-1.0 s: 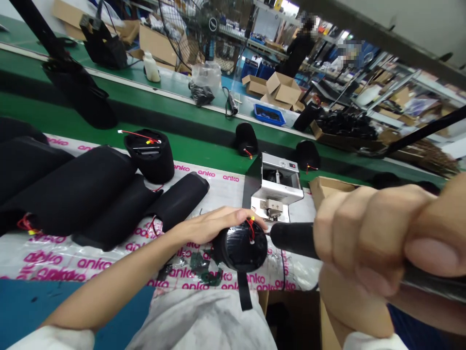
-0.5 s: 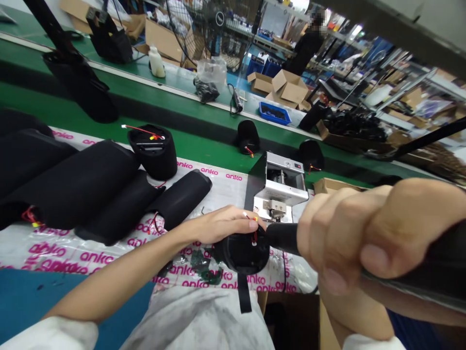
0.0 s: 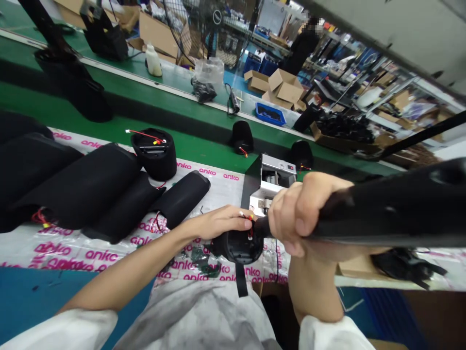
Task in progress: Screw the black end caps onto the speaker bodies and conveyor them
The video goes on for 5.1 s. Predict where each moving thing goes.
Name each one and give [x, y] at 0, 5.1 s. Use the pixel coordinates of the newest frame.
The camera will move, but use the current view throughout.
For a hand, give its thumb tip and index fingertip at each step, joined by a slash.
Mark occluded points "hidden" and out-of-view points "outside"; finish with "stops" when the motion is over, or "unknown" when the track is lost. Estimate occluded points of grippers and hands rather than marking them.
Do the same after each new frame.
left hand: [260, 224]/[255, 237] [258, 276]/[242, 215]

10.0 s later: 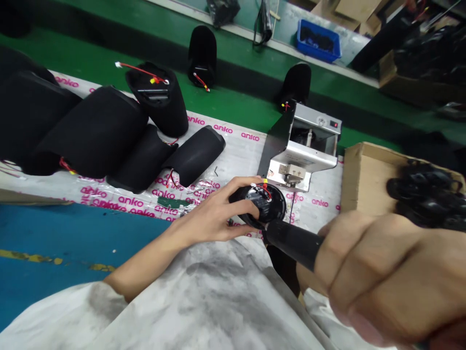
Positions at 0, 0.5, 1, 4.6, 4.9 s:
black electric screwdriver: [349, 272] [350, 279] [352, 288] [332, 182] [332, 182]
black cylindrical speaker body: [261, 206] [258, 207] [253, 206] [239, 40] [239, 40]
black cylindrical speaker body: [296, 86] [296, 86] [296, 86] [256, 202] [259, 200]
black end cap with strap: hidden hidden hidden [445, 204] [351, 219]
left hand: [256, 227]/[256, 220] [255, 227]/[256, 219] [254, 230]/[257, 221] [265, 225]/[266, 177] [260, 206]/[257, 189]

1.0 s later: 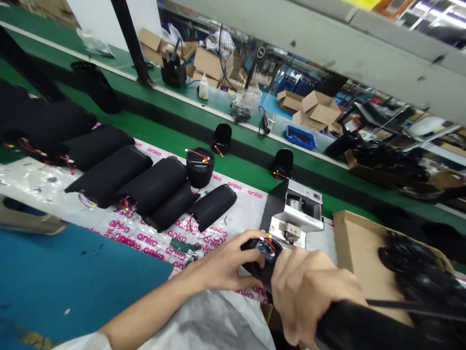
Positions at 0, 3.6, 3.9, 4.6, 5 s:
black electric screwdriver: [335, 321] [322, 242] stops
black cylindrical speaker body: [261, 256] [258, 153] stops
black cylindrical speaker body: [282, 163] [261, 254] [265, 252] [273, 256] [271, 255]
black end cap with strap: hidden [425, 277] [346, 282] [313, 266] [324, 266]
left hand: [261, 282]/[264, 272] [270, 278]/[271, 231] [266, 257]/[264, 240] [295, 255]/[300, 256] [292, 255]/[296, 259]
right hand: [345, 318]/outside [444, 277]/[422, 255] [381, 278]/[331, 249] [335, 272]/[301, 247] [344, 284]/[319, 249]

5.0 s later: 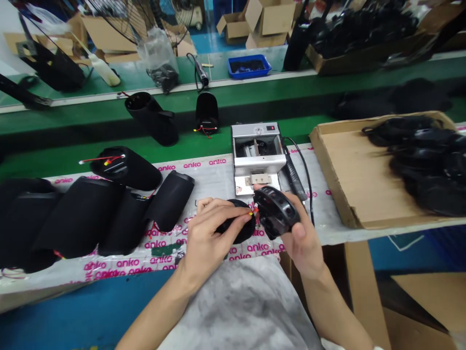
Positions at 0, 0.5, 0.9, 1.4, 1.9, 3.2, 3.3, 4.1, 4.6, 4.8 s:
black end cap with strap: [276, 211] [275, 213] [263, 221] [248, 225] [231, 222] stops
left hand: [247, 214]/[250, 217] [247, 213]/[250, 216] [247, 213]/[245, 216] [232, 219]/[237, 220] [215, 211]/[229, 197] [215, 231]/[218, 218] [214, 228]/[218, 217] [228, 253]/[226, 196] [228, 197]/[249, 200] [229, 197]/[250, 201]
right hand: [296, 223]/[271, 193] [295, 224]/[267, 194] [271, 253]/[260, 190] [241, 261]/[249, 198] [224, 252]/[241, 191] [249, 227]/[251, 212] [249, 224]/[251, 212] [249, 219]/[249, 210] [241, 246]/[248, 209] [244, 241]/[251, 209]

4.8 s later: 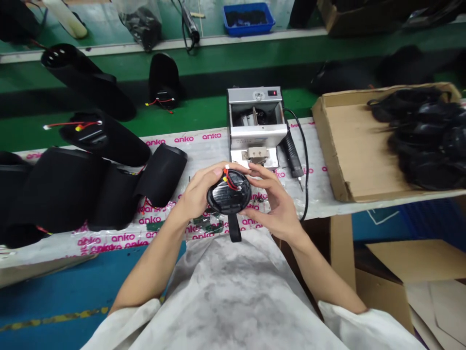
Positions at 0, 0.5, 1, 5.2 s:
black electric screwdriver: [291, 154] [291, 154] [329, 119] hidden
black cylindrical speaker body: [229, 194] [233, 200] [192, 208] hidden
black end cap with strap: [229, 192] [233, 196] [191, 204] hidden
black cylindrical speaker body: [164, 81] [164, 81] [164, 81] [206, 142]
left hand: [225, 167]/[248, 173] [226, 169]/[247, 179] [232, 171]/[253, 186] [208, 155]/[215, 127]
right hand: [240, 213]/[249, 181] [299, 140]/[296, 144] [318, 122]/[318, 126] unknown

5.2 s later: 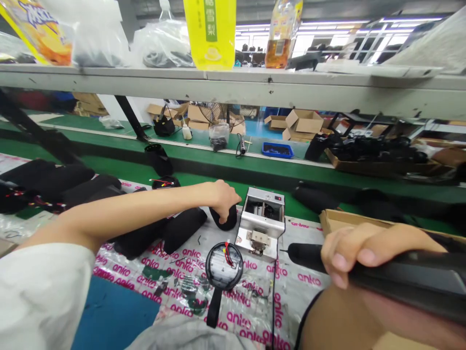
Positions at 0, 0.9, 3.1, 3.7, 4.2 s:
black electric screwdriver: [379, 270] [269, 220] [208, 232] [227, 226] [278, 235]
black cylindrical speaker body: [224, 267] [217, 259] [216, 262] [225, 269] [223, 270]
left hand: [222, 224]/[235, 205] [215, 272]/[223, 241] [216, 263]/[236, 248] [236, 313]/[238, 247] [236, 307]/[228, 245]
right hand: outside/[361, 262] [289, 225]/[248, 217] [192, 233]/[215, 253] [271, 214]/[205, 235] [332, 246]/[265, 227]

